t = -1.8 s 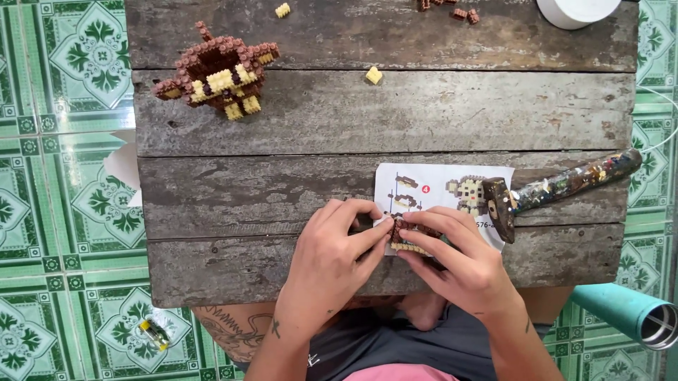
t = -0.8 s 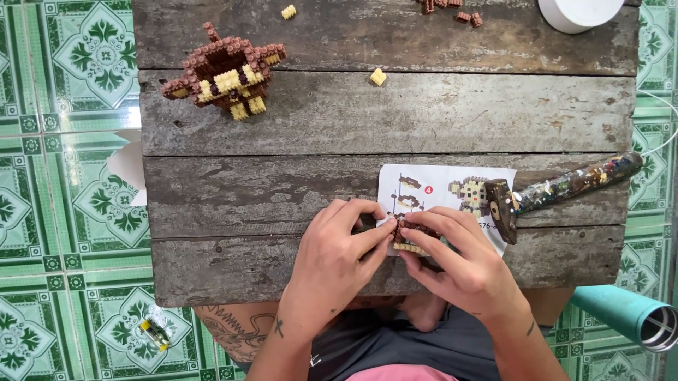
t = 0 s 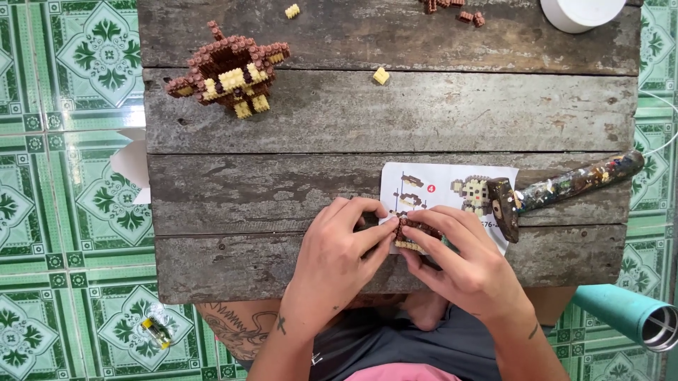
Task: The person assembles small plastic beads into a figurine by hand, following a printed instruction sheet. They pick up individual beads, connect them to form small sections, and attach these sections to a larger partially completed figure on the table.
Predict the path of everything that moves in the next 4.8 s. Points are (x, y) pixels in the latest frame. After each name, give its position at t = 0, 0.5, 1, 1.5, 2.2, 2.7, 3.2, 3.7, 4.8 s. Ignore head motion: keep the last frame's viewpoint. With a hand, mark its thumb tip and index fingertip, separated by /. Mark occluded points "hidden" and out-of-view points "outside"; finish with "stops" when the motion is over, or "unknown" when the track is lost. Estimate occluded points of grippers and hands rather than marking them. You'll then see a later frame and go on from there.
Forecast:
brown and yellow brick figurine: (230, 75) (230, 75) (230, 75) (230, 75) (232, 82) (488, 155) (476, 151) (479, 151) (490, 147)
small brown and yellow brick ring section: (414, 235) (413, 232) (423, 239) (421, 256) (422, 252) (427, 250) (431, 243) (536, 194) (492, 148)
left hand: (390, 230)/(395, 220) (399, 236)/(404, 223) (404, 259)/(408, 237) (313, 219)/(324, 207) (235, 113)/(205, 55) (465, 170)/(491, 115) (457, 162)/(481, 118) (469, 166)/(495, 113) (469, 156)/(487, 122)
right hand: (406, 248)/(405, 229) (413, 252)/(407, 229) (447, 268)/(437, 251) (445, 273)/(449, 269) (444, 266)/(443, 264) (453, 263)/(448, 263) (447, 266)/(450, 258) (547, 215)/(568, 209) (506, 168)/(514, 157)

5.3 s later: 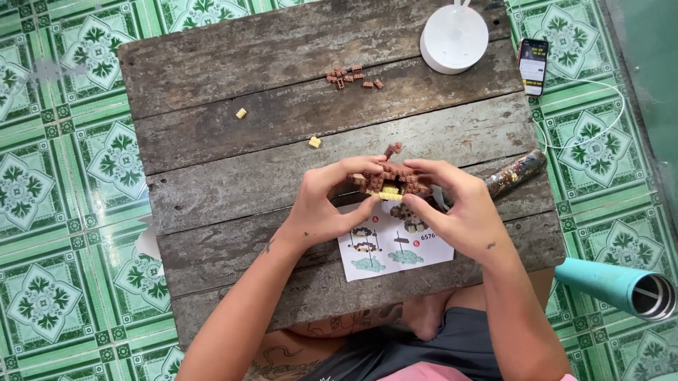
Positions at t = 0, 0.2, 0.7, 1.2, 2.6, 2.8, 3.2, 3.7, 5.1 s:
brown and yellow brick figurine: (390, 180) (385, 176) (344, 164) (316, 145) (329, 140) (330, 141) (334, 131) (332, 129) (333, 163)
left hand: (381, 195)/(384, 168) (376, 198)/(376, 157) (364, 185)/(340, 158) (335, 159)/(306, 144) (346, 166)/(313, 146) (346, 166)/(314, 145) (338, 160)/(312, 132) (334, 157)/(307, 130) (321, 144)/(316, 162)
right hand: (407, 198)/(405, 164) (400, 195)/(404, 158) (370, 180)/(362, 159) (338, 155)/(331, 140) (351, 151)/(348, 131) (349, 149)/(348, 129) (355, 145)/(352, 110) (365, 130)/(355, 105) (340, 175)/(332, 146)

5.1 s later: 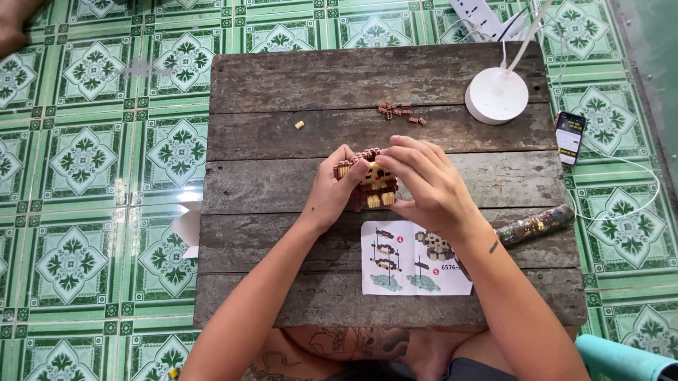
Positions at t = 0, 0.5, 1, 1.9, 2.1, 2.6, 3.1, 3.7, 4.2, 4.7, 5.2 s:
brown and yellow brick figurine: (372, 178) (370, 175) (372, 179) (366, 179) (361, 179) (365, 184) (365, 185) (361, 180) (266, 136) (265, 134) (260, 131)
left hand: (366, 158)/(357, 175) (360, 156)/(354, 172) (373, 158)/(363, 177) (348, 168)/(370, 151) (345, 162)/(372, 156) (355, 162)/(371, 160) (356, 160)/(369, 160) (356, 160)/(363, 157) (252, 120)/(243, 126) (247, 121)/(245, 128) (332, 165)/(337, 162)
right hand: (378, 187)/(378, 158) (384, 180)/(379, 155) (381, 196)/(379, 162) (401, 170)/(395, 143) (399, 174)/(392, 145) (386, 182)/(384, 164) (384, 185)/(378, 164) (394, 170)/(389, 138) (407, 180)/(407, 177) (405, 181)/(408, 179) (363, 172)/(361, 154)

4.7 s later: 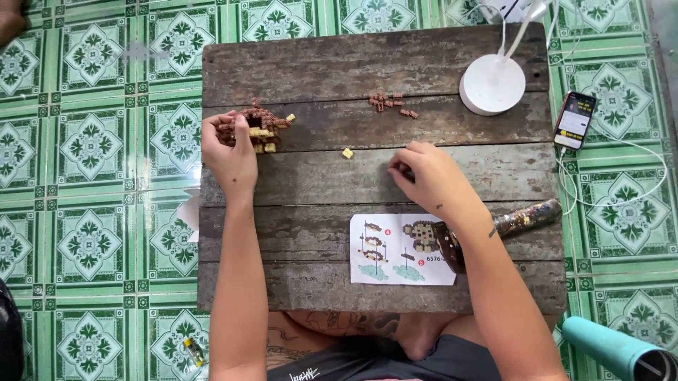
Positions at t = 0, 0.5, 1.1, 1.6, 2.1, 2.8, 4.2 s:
small yellow brick: (290, 117) (290, 117) hidden hidden (333, 137) stops
left hand: (236, 118)/(235, 123) (320, 160)/(325, 157) (326, 147)/(325, 124) (328, 145)/(326, 140) (327, 144)/(325, 137) (372, 195)/(378, 191) (373, 154)/(385, 152)
right hand: (394, 173)/(397, 171) (353, 164)/(352, 146) (344, 143)/(347, 140) (335, 143)/(336, 141) (356, 147)/(361, 144) (416, 184)/(418, 179) (411, 152)/(405, 146)

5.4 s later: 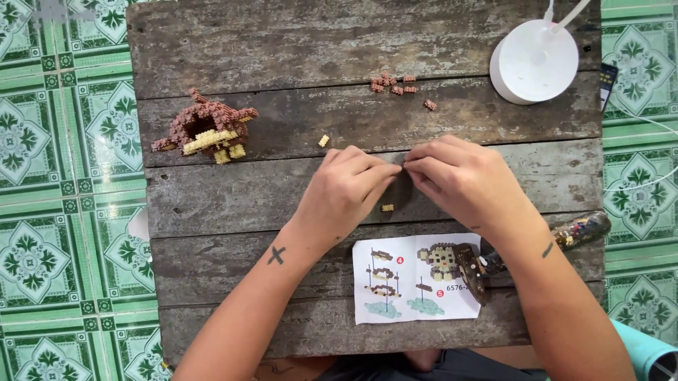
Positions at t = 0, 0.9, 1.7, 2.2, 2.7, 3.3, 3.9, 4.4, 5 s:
small brown brick: (430, 105) (430, 105) (430, 103) (421, 132) (401, 163) hidden hidden hidden hidden
left hand: (391, 174)/(395, 171) (384, 167)/(388, 164) (385, 169)/(388, 168) (384, 175)/(387, 164) (384, 172)/(387, 165) (384, 171)/(387, 164) (387, 173)/(385, 164) stops
right hand: (412, 164)/(416, 172) (405, 169)/(407, 172) (439, 126)/(427, 105) (426, 137)/(422, 136) (410, 170)/(411, 177) (408, 170)/(413, 177) (403, 172)/(413, 176) (403, 93)/(409, 91) (390, 76)/(389, 76)

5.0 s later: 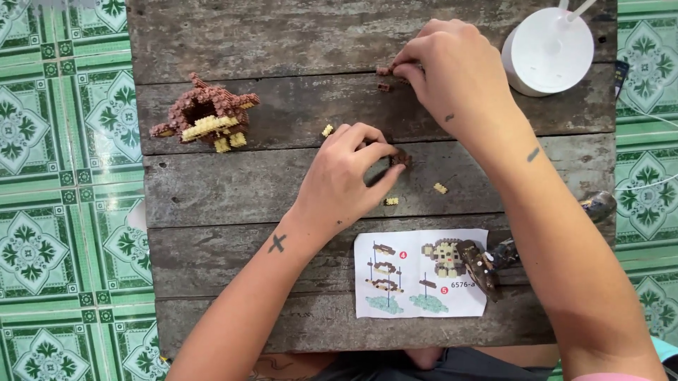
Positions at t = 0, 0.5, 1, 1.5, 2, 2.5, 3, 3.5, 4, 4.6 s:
small brown brick: (396, 70) (438, 101) (441, 143) (440, 142) (422, 151) (413, 152) hidden hidden hidden hidden
right hand: (401, 63)/(400, 64) (445, 108)/(436, 103) (440, 147)/(444, 145) (441, 152)/(444, 150) (428, 159)/(430, 162) (421, 157)/(421, 162) stops

